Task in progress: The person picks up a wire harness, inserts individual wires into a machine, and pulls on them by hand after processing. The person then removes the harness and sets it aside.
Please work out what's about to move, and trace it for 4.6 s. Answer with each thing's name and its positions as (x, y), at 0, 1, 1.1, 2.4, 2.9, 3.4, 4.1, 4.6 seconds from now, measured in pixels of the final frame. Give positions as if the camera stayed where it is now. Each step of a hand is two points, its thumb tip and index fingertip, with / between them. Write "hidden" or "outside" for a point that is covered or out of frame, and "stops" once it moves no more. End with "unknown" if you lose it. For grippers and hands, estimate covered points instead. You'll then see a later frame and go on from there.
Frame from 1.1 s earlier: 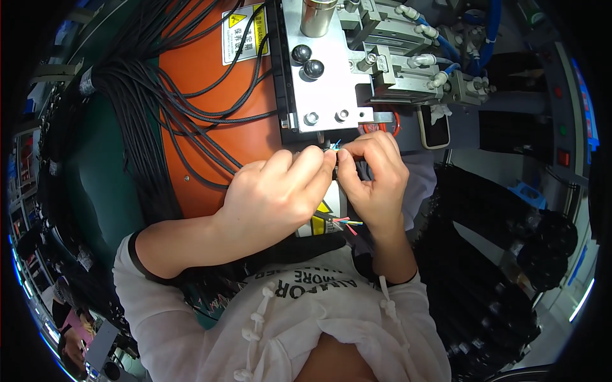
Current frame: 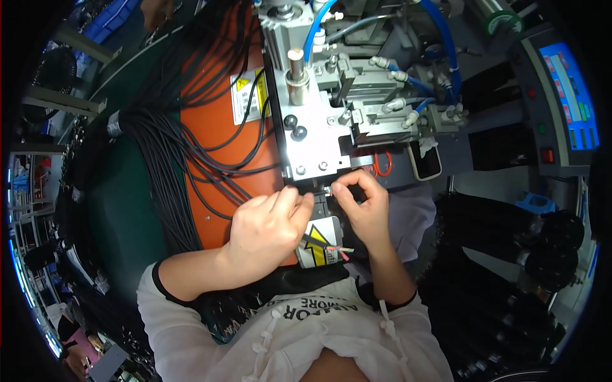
black cable with colored wire ends: (319, 194) (314, 199) (314, 199) (316, 197) (314, 201) (264, 182) stops
black cable with colored wire ends: (318, 243) (318, 235) (321, 234) (307, 234) (312, 245) (318, 215) (327, 208) (334, 207)
black cable with colored wire ends: (313, 242) (312, 234) (316, 233) (302, 233) (307, 244) (308, 226) (308, 250) (318, 250)
left hand: (296, 211)/(305, 199) (286, 214)/(289, 201) (287, 213)/(291, 197) (281, 212)/(286, 199) (283, 218)/(289, 201) (294, 212)/(290, 198) (316, 219)/(313, 209) (309, 221)/(323, 204)
right hand: (335, 187)/(340, 186) (390, 201)/(394, 203) (392, 201)/(396, 203) (371, 208)/(375, 207) (365, 204)/(369, 204) (339, 218)/(345, 207) (320, 213)/(334, 203) (342, 210)/(348, 207)

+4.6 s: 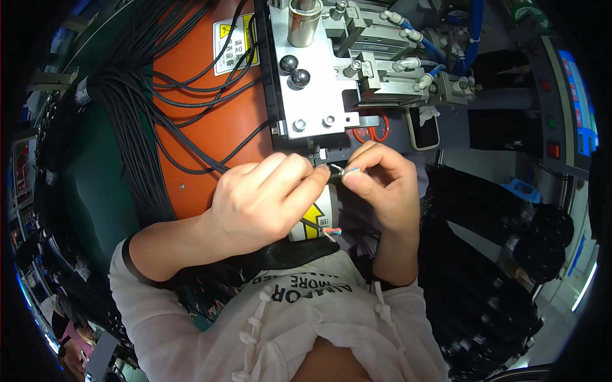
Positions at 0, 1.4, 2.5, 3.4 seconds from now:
black cable with colored wire ends: (333, 175) (308, 159) (255, 132) (255, 132)
black cable with colored wire ends: (311, 224) (307, 222) (323, 187) (322, 171)
left hand: (301, 190)/(319, 170) (287, 191)/(314, 156) (289, 179)/(301, 154) (296, 182)/(299, 179)
right hand: (340, 178)/(346, 174) (330, 151)/(336, 155) (319, 205)/(336, 191) (336, 169)/(345, 170)

